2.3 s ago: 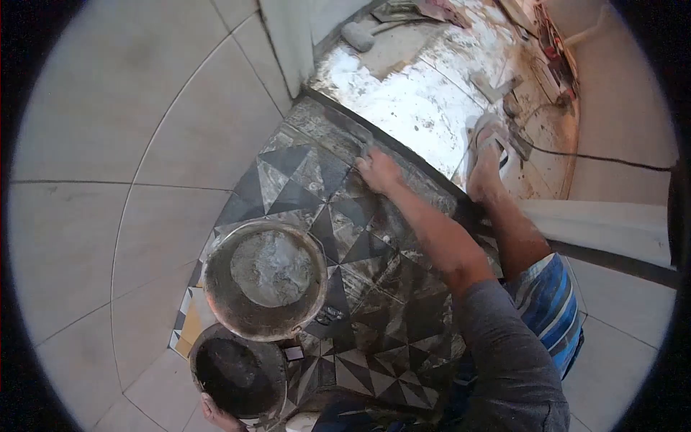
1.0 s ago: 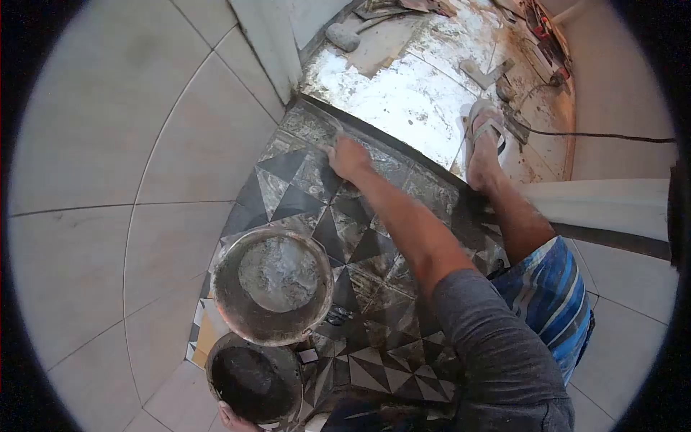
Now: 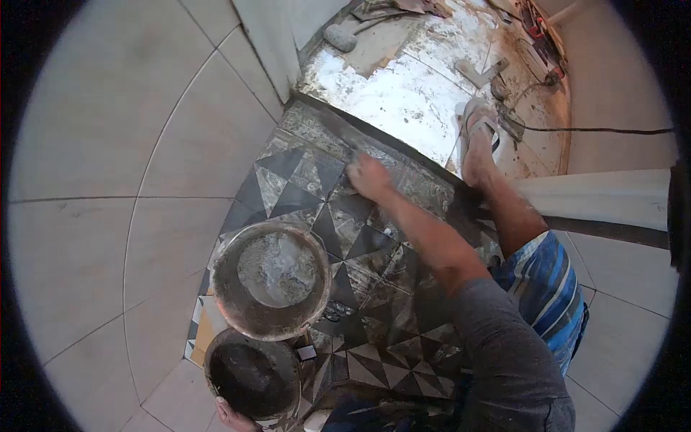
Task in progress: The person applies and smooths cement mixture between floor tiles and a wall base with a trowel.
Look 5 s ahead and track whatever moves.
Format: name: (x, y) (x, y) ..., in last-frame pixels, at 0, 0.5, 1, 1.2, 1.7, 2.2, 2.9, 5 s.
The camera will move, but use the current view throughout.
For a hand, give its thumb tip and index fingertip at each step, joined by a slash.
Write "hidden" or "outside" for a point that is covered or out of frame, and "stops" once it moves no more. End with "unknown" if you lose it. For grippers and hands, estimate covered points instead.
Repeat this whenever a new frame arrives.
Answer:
metal trowel with wooden handle: (350, 150) (386, 149) (442, 193) (404, 177) (354, 143) (380, 187) (253, 376) hidden
pink and white bucket of dark wet cement: (253, 376) (255, 375) (250, 377) (248, 380) (250, 377) (233, 392) (228, 406) hidden
left hand: (224, 402)/(228, 395) (228, 402)/(225, 390) (222, 405)/(228, 401) (219, 409)/(225, 401) (218, 404)/(222, 397) (213, 408)/(209, 399) (205, 416)/(203, 407) unknown
right hand: (350, 169)/(358, 161) (381, 169)/(388, 162) (440, 213)/(446, 204) (404, 195)/(412, 187) (363, 169)/(370, 158) (377, 233)/(388, 223) (268, 383)/(274, 370) unknown

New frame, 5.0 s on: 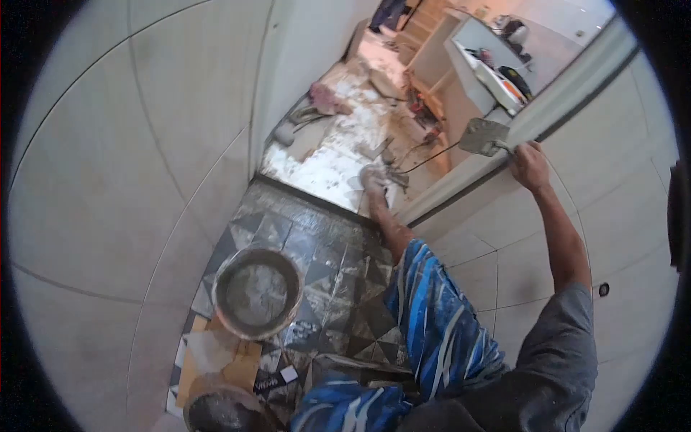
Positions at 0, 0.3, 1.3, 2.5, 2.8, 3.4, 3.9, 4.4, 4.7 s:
metal trowel with wooden handle: hidden (495, 140) (494, 144) (460, 202) (411, 277) (347, 288) (332, 297) (318, 291) (327, 308)
pink and white bucket of dark wet cement: hidden (226, 420) (233, 409) (263, 336) (302, 279) (314, 256) (313, 266) (328, 268) (319, 264)

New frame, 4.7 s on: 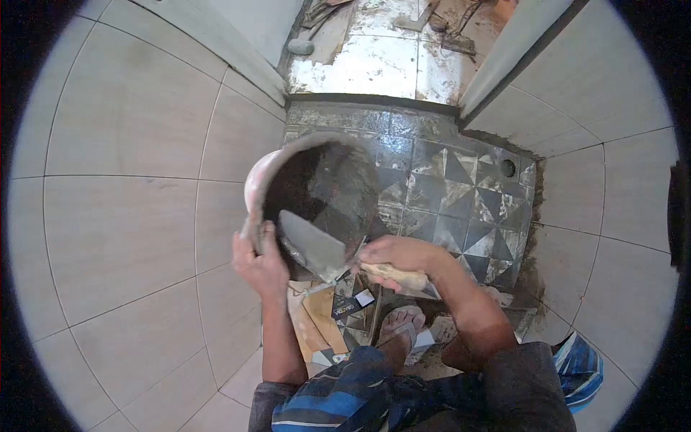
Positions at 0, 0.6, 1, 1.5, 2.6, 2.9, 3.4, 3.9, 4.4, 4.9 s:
metal trowel with wooden handle: (337, 257) (435, 166) (429, 124) (430, 92) (419, 108) (403, 108) (425, 145) (415, 113) (414, 146) (435, 117)
pink and white bucket of dark wet cement: (313, 205) (258, 284) (291, 342) hidden (328, 344) stops
left hand: (270, 228)/(258, 213) (203, 314)/(201, 302) (247, 358)/(234, 348) unknown
right hand: (361, 256)/(359, 272) (445, 187)/(423, 190) (429, 118)/(424, 121) (429, 79)/(426, 79) (420, 101)/(420, 106) (403, 106)/(403, 110) (426, 152)/(421, 155) (416, 111)/(411, 114) (417, 148)/(416, 150) (445, 131)/(450, 127)

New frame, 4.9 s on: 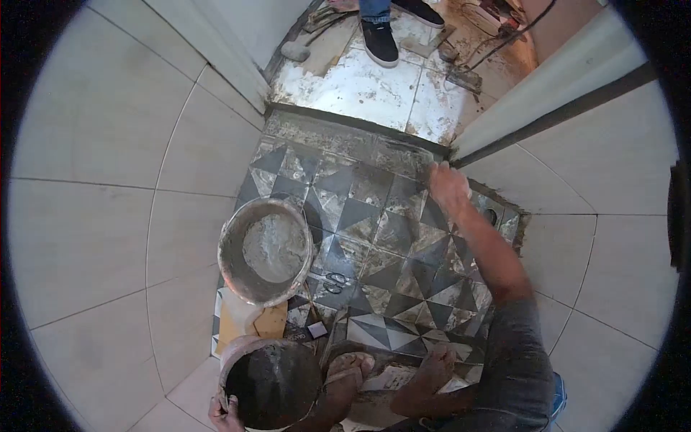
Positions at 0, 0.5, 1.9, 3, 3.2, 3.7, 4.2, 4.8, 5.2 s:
metal trowel with wooden handle: (423, 158) (416, 141) (435, 156) (405, 149) (416, 141) (436, 158) (386, 138) (424, 154) (410, 146)
left hand: (234, 396)/(229, 395) (236, 399)/(227, 392) (238, 403)/(233, 401) (238, 402)/(231, 399) (236, 400)/(233, 403) (235, 398)/(230, 395) (231, 410)/(232, 412) (235, 409)/(230, 406) (236, 408)/(231, 406)
right hand: (431, 175)/(437, 171) (422, 151)/(424, 155) (434, 175)/(447, 173) (408, 168)/(417, 167) (428, 161)/(432, 157) (442, 175)/(443, 174) (398, 146)/(400, 144) (423, 174)/(435, 169) (423, 165)/(428, 160)

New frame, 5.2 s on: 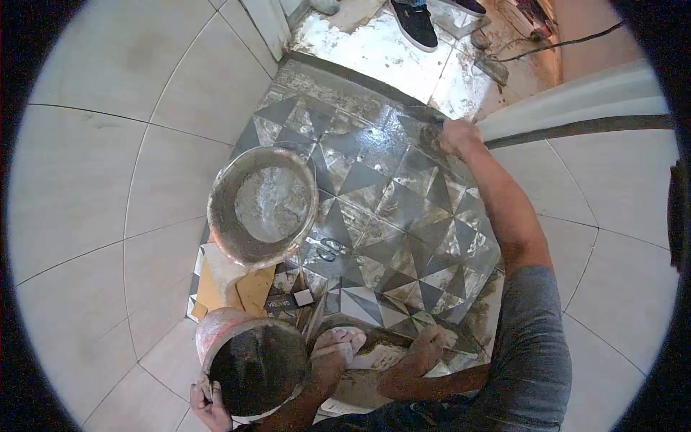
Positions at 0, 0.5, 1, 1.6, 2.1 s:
metal trowel with wooden handle: (435, 119) (418, 98) (432, 108) (461, 140) (422, 127)
right hand: (446, 140)/(450, 137) (431, 112)/(433, 105) (440, 129)/(451, 128) (456, 157)/(465, 161) (421, 146)/(430, 147)

